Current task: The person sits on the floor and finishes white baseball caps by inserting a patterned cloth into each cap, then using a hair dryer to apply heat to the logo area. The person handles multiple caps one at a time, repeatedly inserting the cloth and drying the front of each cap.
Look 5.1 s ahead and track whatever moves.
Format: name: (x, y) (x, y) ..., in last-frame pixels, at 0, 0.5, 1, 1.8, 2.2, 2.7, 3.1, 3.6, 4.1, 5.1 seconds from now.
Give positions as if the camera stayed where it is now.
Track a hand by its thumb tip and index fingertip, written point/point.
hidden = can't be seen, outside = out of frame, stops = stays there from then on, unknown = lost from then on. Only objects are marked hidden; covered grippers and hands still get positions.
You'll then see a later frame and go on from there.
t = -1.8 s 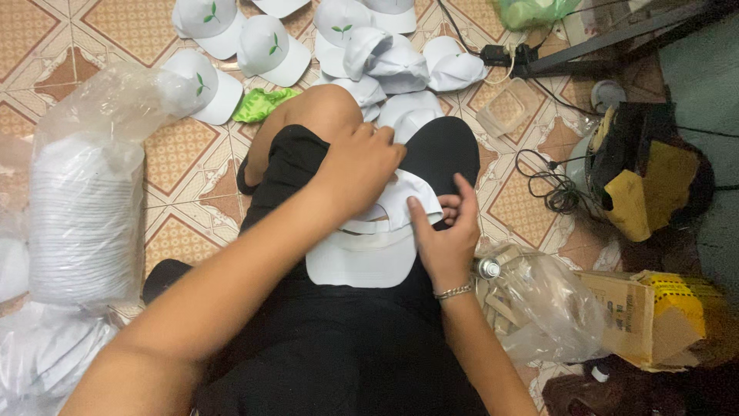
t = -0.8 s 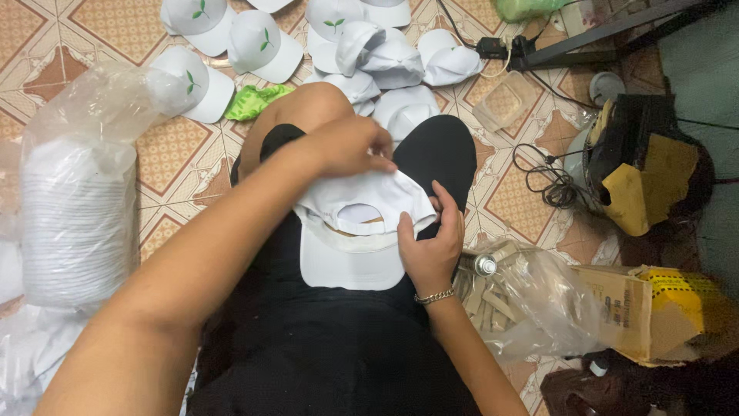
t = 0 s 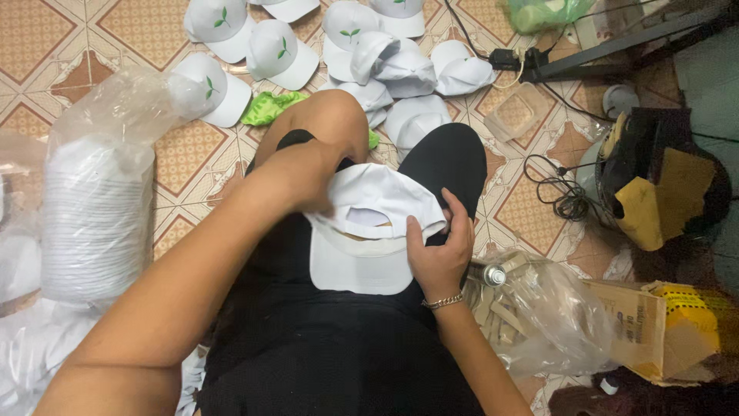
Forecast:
white baseball cap with sprout logo: (369, 223) (360, 236) (342, 350) (371, 333) (370, 324) (376, 307) (366, 279) (377, 224) (360, 255) (306, 74)
left hand: (328, 206)/(338, 165) (412, 314)/(403, 268) (298, 287)/(322, 279) (339, 244)/(333, 265) (347, 236)/(337, 260) (286, 247)/(336, 239) (296, 228)/(344, 228) (302, 234)/(349, 210) (317, 175)/(354, 209) outside
right hand: (412, 223)/(446, 194) (378, 321)/(395, 312) (480, 243)/(444, 193) (451, 268)/(421, 254) (441, 248)/(432, 272) (459, 258)/(411, 245) (444, 243)/(390, 230) (459, 221)/(419, 197) (442, 242)/(404, 230) (317, 81)/(308, 89)

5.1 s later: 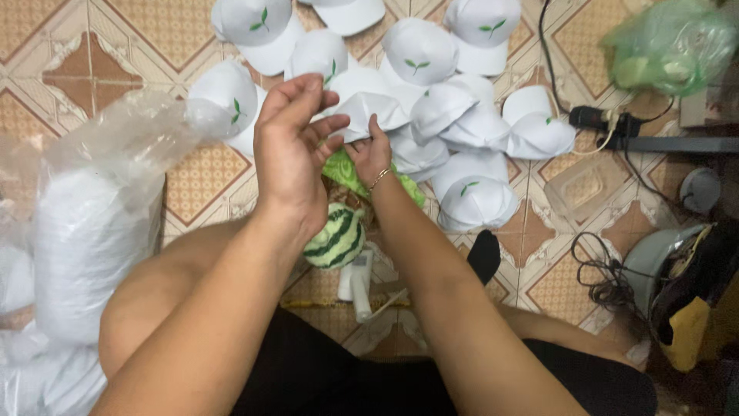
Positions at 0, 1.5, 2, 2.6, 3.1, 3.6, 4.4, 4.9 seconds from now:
clear plastic bag of stacked white caps: (98, 231) (87, 255) (111, 267) (114, 286) (138, 274) (120, 284) (109, 303) (125, 286)
left hand: (312, 83)/(320, 80) (130, 243)/(21, 244) (131, 300)/(54, 258) (139, 314)/(73, 260) (136, 306)/(67, 251) (119, 300)/(10, 282) (85, 305)/outside (87, 290)/(46, 280)

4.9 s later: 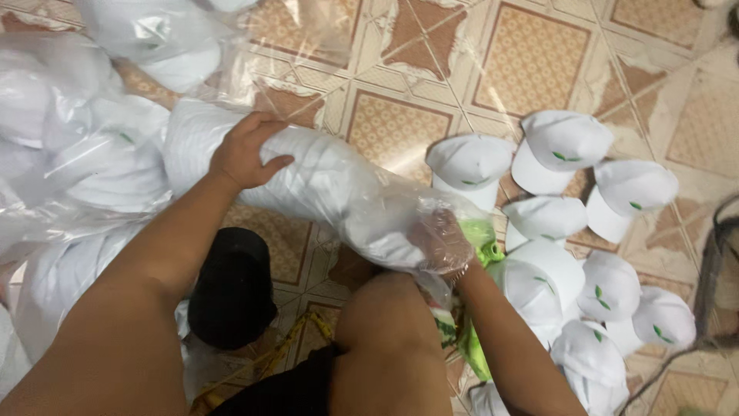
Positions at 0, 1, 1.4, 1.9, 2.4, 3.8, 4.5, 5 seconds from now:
clear plastic bag of stacked white caps: (294, 171) (345, 222) stops
white baseball cap with sprout logo: (387, 231) outside outside outside outside outside outside outside
small stack of nested white caps: (395, 239) outside outside outside outside hidden hidden outside
left hand: (292, 159)/(286, 123) outside outside outside outside outside outside outside
right hand: (413, 246)/(407, 228) outside outside outside outside outside outside outside

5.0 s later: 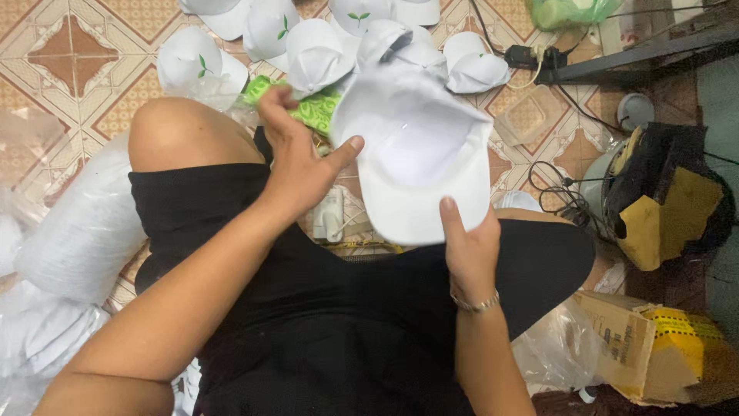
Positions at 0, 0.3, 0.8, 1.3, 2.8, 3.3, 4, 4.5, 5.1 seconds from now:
white baseball cap with sprout logo: (416, 153) (361, 58) outside outside (380, 266) (374, 257) (313, 90) (229, 21) outside
watermelon-patterned plush cloth: (312, 176) (312, 176) (293, 174) (412, 127) (406, 246) (402, 225) (351, 57) outside outside
green patterned towel: (306, 109) (306, 109) (306, 109) (306, 109) (306, 109) (306, 109) (342, 130) (352, 137) (336, 120)
left hand: (357, 141)/(295, 97) (326, 81)/(326, 84) (233, 13)/(244, 14) (273, 20)/(282, 35) (320, 273)/(327, 268) (324, 274)/(329, 270) (227, 102)/(226, 96) (189, 46)/(194, 42) (193, 24)/(198, 20)
right hand: (443, 200)/(451, 185) (374, 128)/(383, 106) (282, 196)/(305, 155) (405, 146)/(462, 102) (371, 311)/(353, 276) (349, 264)/(349, 253) (414, 134)/(436, 114) (333, 159)/(332, 146) (373, 136)/(363, 114)

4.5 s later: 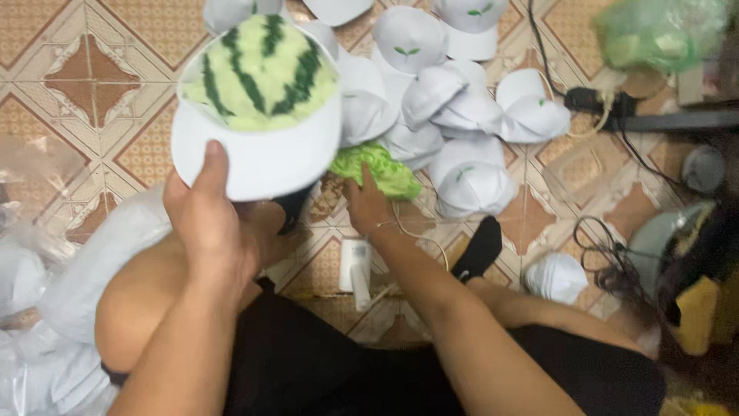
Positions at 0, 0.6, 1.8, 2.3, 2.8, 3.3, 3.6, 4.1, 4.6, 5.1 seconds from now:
white baseball cap with sprout logo: (259, 106) (259, 80) outside outside outside outside outside outside outside outside
watermelon-patterned plush cloth: (261, 72) (253, 40) outside hidden hidden hidden hidden hidden hidden hidden
green patterned towel: (376, 170) (360, 166) outside outside outside outside outside outside outside outside
brown patterned cloth: (335, 193) (363, 203) hidden outside outside stops
left hand: (212, 144)/(217, 129) (218, 121)/(224, 106) outside outside outside outside outside outside outside outside
right hand: (354, 198)/(355, 183) (402, 191)/(394, 165) outside (393, 389)/(394, 342) outside/(396, 415) outside/(393, 415) outside outside outside outside

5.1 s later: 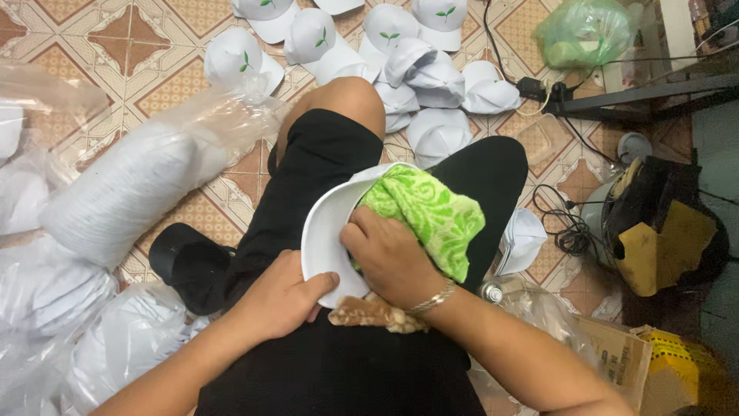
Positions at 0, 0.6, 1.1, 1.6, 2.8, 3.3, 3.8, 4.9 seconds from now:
white baseball cap with sprout logo: (352, 229) (357, 237) (361, 239) (364, 237) (390, 196) (379, 217) (393, 201) (393, 214)
green patterned towel: (425, 217) (402, 239) (381, 229) (385, 219) (395, 231) (438, 221) (400, 242) hidden
left hand: (334, 277)/(326, 300) (334, 240)/(333, 222) (333, 248)/(338, 231) (335, 256)/(346, 210) (343, 232)/(351, 215) (409, 251)/(402, 236) (366, 250)/(389, 207) (376, 285)/(363, 273)
right hand: (354, 253)/(347, 233) (438, 238)/(434, 241) (363, 271)/(365, 232) (362, 271)/(361, 250) (405, 233)/(423, 211) (379, 252)/(392, 234) (398, 229)/(415, 210) (375, 236)/(380, 219)

